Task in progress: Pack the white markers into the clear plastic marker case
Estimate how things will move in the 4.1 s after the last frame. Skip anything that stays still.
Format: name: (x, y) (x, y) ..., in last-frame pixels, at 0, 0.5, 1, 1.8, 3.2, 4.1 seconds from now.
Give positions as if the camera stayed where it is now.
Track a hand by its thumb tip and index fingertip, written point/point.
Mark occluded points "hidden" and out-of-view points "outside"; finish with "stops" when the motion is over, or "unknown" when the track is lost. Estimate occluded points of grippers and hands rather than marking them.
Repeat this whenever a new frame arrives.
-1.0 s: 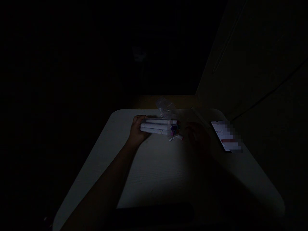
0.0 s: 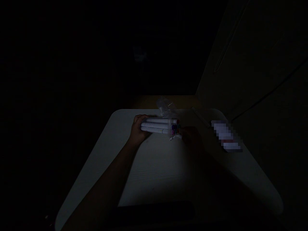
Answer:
white marker with red caps: hidden hidden hidden (182, 123) (207, 119) (178, 124)
right hand: (183, 135)/(178, 130) (181, 136)/(178, 131) (181, 137)/(179, 132) (200, 125)/(200, 122) (235, 123)/(232, 119) (201, 130)/(200, 121)

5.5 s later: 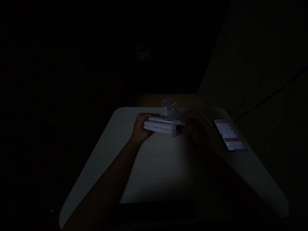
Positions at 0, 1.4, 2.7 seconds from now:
right hand: (189, 135)/(184, 120) (200, 130)/(202, 119) (203, 126)/(202, 122)

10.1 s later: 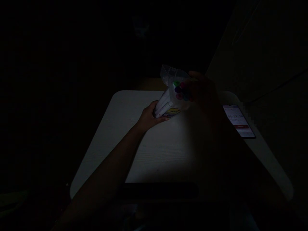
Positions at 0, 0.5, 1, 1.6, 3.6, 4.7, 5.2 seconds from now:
clear plastic marker case: (171, 99) (179, 101) (179, 101) (181, 102) (177, 107) (177, 107) (176, 103)
left hand: (168, 120)/(162, 103) (174, 127)/(171, 115) (173, 130)/(171, 116) stops
right hand: (184, 80)/(187, 74) (185, 84)/(191, 62) (183, 87)/(194, 61) (187, 90)/(201, 46) (180, 107)/(171, 86) (178, 105)/(169, 84) (175, 105)/(166, 85)

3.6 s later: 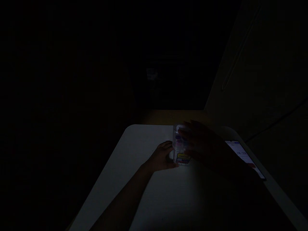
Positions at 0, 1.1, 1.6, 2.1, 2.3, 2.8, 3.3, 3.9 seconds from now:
right hand: (187, 149)/(179, 131) (185, 147)/(178, 130) (183, 147)/(175, 131) (189, 150)/(178, 135) (191, 146)/(177, 136) stops

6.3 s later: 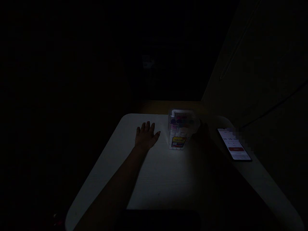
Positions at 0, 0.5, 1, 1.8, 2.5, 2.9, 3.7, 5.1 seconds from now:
clear plastic marker case: (180, 130) (180, 130) (180, 130) (176, 126) stops
left hand: (159, 133)/(154, 124) (159, 133)/(154, 124) (159, 132)/(153, 124) (166, 138)/(165, 122) (171, 143)/(169, 126) (171, 143)/(169, 127) (171, 145)/(169, 132) (171, 145)/(170, 131)

